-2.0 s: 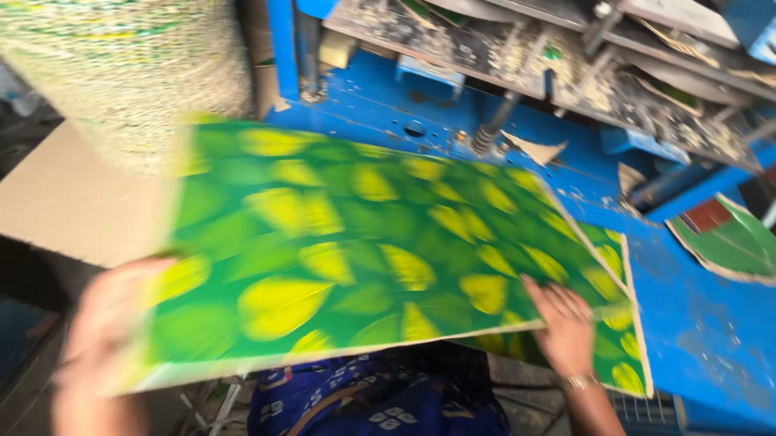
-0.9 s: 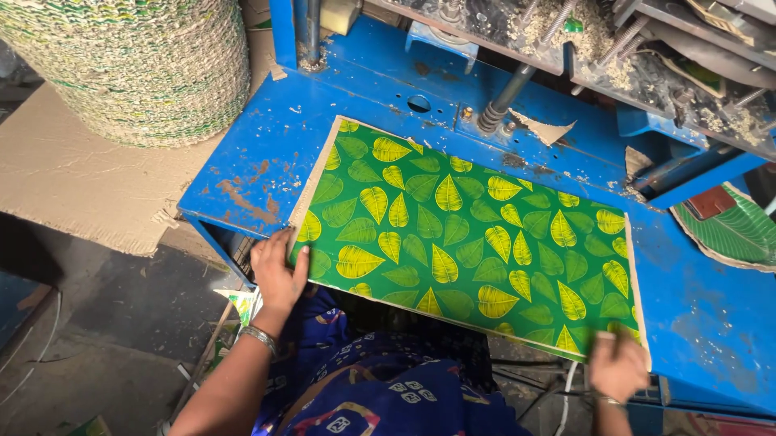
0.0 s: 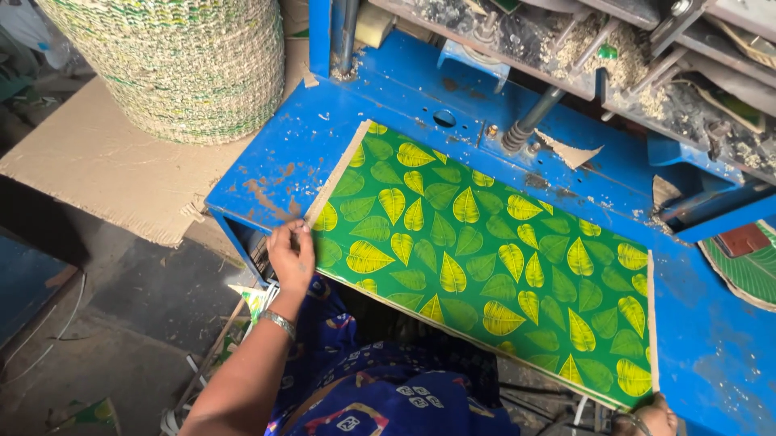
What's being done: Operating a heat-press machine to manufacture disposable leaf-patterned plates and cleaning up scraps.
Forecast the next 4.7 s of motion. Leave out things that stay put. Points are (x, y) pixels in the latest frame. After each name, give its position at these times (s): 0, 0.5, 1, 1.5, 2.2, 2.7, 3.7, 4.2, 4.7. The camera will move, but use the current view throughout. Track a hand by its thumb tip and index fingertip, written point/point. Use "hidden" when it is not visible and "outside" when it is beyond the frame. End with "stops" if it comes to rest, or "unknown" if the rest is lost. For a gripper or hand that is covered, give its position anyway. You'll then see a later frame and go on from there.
green leaf-patterned sheet: (483, 257) (479, 263) (501, 257) (501, 257) (501, 257) (501, 257) (501, 257) (501, 257) (479, 244)
round leaf-patterned plate: hidden hidden outside outside outside outside (751, 178) outside hidden
round leaf-patterned plate: hidden hidden (758, 89) (758, 89) (758, 89) (746, 87) (639, 304) hidden hidden
curved green paper offcut: hidden hidden (608, 37) (583, 83) (543, 132) stops
left hand: (305, 228)/(302, 226) (311, 234)/(302, 231) (422, 114)/(412, 79) (554, 58)/(554, 74) outside outside (591, 254)/(600, 238) (482, 136)/(466, 132) unknown
right hand: (665, 390)/(655, 384) (667, 394)/(668, 389) (747, 294)/(744, 302) (764, 168)/(763, 167) outside outside (773, 331)/(770, 299) (642, 303)/(638, 293) (664, 353)/(665, 351)

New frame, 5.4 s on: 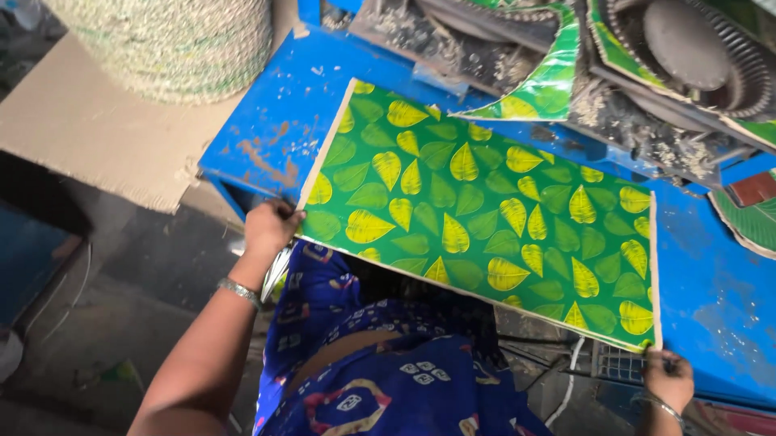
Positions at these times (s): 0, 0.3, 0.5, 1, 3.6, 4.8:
green leaf-patterned sheet: (479, 212) (477, 210) (477, 207) (506, 196) (462, 190) (530, 122)
left hand: (303, 214)/(289, 216) (301, 216)/(288, 215) (297, 205)/(287, 205) (304, 179)/(290, 168) unknown
right hand: (649, 347)/(654, 355) (662, 328)/(665, 338) (661, 325)/(671, 335) (743, 330)/(747, 342) outside outside

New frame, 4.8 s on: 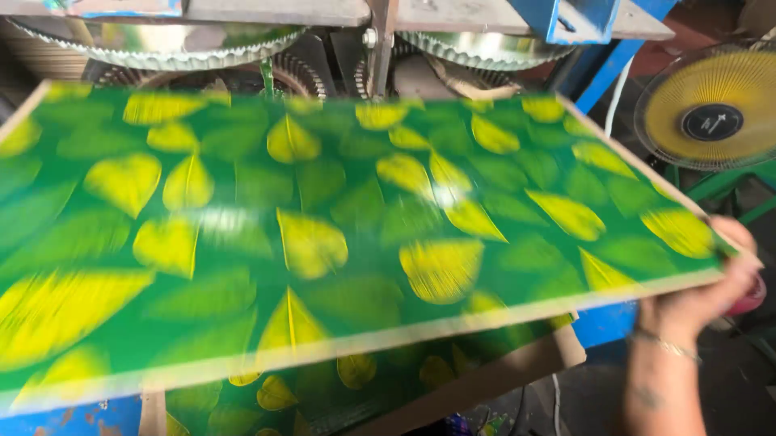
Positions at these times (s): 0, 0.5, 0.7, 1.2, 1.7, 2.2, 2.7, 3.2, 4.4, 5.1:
green leaf-patterned sheet: (339, 212) (311, 75) (343, 182) (332, 85) (331, 93) (330, 84) (324, 83) (320, 70) hidden hidden
green leaf-patterned sheet: (352, 385) (352, 385) (352, 385) (352, 385) (352, 385) (352, 385) (352, 385) (352, 385) (371, 301) (365, 321)
right hand: (730, 224)/(703, 210) (579, 54)/(569, 57) (701, 162)/(689, 151) (593, 89)/(587, 80) (581, 122)/(576, 112) (580, 109)/(571, 105) (584, 99)/(573, 92) (593, 81)/(575, 80) (568, 284)/(581, 285) (615, 282)/(611, 280)

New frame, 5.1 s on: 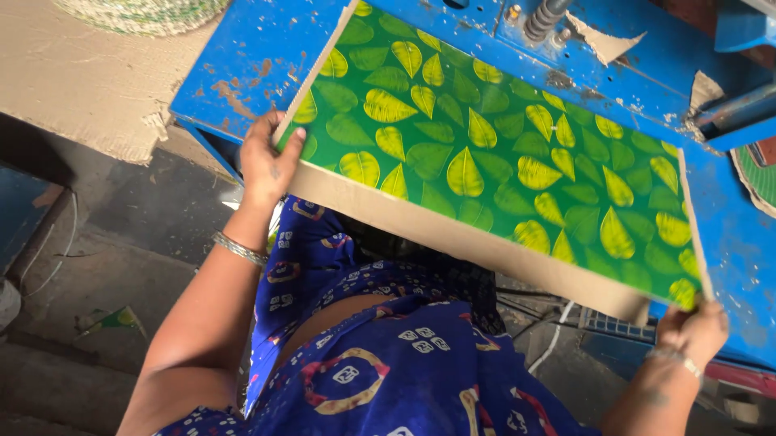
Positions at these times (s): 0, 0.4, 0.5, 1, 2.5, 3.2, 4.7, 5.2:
green leaf-patterned sheet: (487, 157) (476, 174) (477, 173) (482, 179) (516, 176) stops
left hand: (300, 133)/(285, 119) (305, 176)/(280, 155) (305, 173)/(281, 155) (310, 173)/(282, 146) outside outside (490, 1)/outside (486, 57)/(495, 55)
right hand: (705, 300)/(701, 296) (657, 320)/(657, 319) (657, 317)/(657, 316) (662, 319)/(665, 318) (522, 219)/(543, 200) (501, 215)/(525, 192) stops

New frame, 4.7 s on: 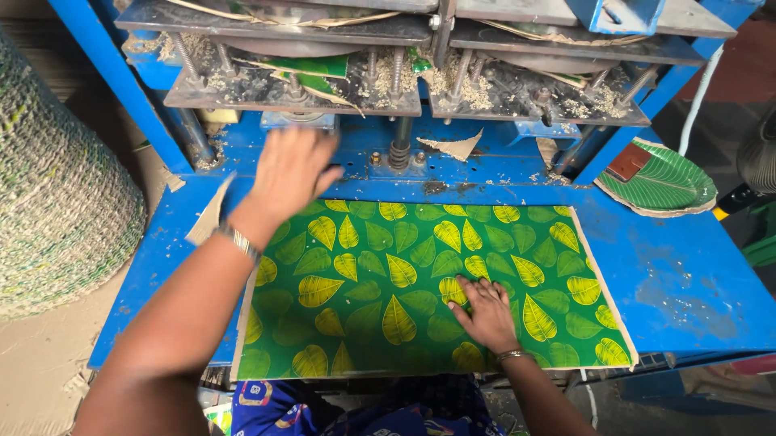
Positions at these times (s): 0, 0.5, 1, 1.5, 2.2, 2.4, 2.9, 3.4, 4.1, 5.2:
round leaf-patterned plate: hidden hidden hidden (545, 37) (545, 37) (545, 37) (545, 37) (545, 37) (545, 37) (511, 63)
small green paper scrap: (318, 87) (336, 134) (182, 211) (182, 211) (182, 211) (182, 211) (182, 211) (182, 211) hidden hidden
green triangular paper scrap: (309, 65) (309, 65) (309, 65) (317, 91) (205, 265) (212, 238) (226, 221) (226, 221) hidden hidden
long green paper trimming: hidden hidden hidden (362, 81) (362, 81) (362, 81) (383, 86) (284, 152) hidden (219, 224)
long green paper trimming: hidden hidden hidden (440, 96) (440, 96) (440, 96) (440, 96) (444, 107) (166, 213) (246, 214)
left hand: (334, 175)/(330, 135) (352, 208)/(358, 203) (297, 183)/(286, 180) (256, 99)/(256, 98) (143, 268)/(141, 268) (150, 244)/(140, 249) (363, 53)/(319, 55) (254, 237)/(250, 229) (263, 262)/(248, 237) (311, 62)/(302, 36)
right hand: (450, 302)/(461, 275) (450, 303)/(460, 277) (448, 300)/(459, 274) (449, 296)/(460, 271) (447, 290)/(457, 266) (448, 288)/(458, 263) (423, 225)/(431, 196) (459, 146)/(482, 100) (263, 256)/(239, 237) (539, 102)/(533, 83)

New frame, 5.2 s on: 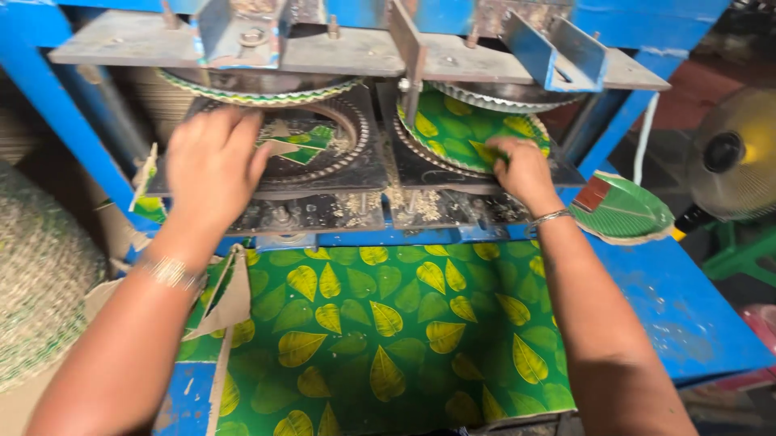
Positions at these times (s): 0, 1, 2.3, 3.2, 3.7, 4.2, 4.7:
green leaf-patterned sheet: (394, 333) (394, 333) (424, 324) (436, 340) (435, 321) (382, 238) (353, 152)
round leaf-patterned plate: (261, 90) (229, 167) hidden hidden hidden hidden hidden
round leaf-patterned plate: (473, 131) (489, 207) hidden hidden hidden hidden hidden
left hand: (269, 151)/(257, 128) (112, 218)/(113, 198) (215, 408)/(184, 405) (188, 435)/(159, 422) (164, 366)/(119, 358) (5, 367)/outside (160, 217)/(127, 198)
right hand: (502, 157)/(494, 139) (493, 243)/(495, 233) (617, 371)/(638, 368) unknown

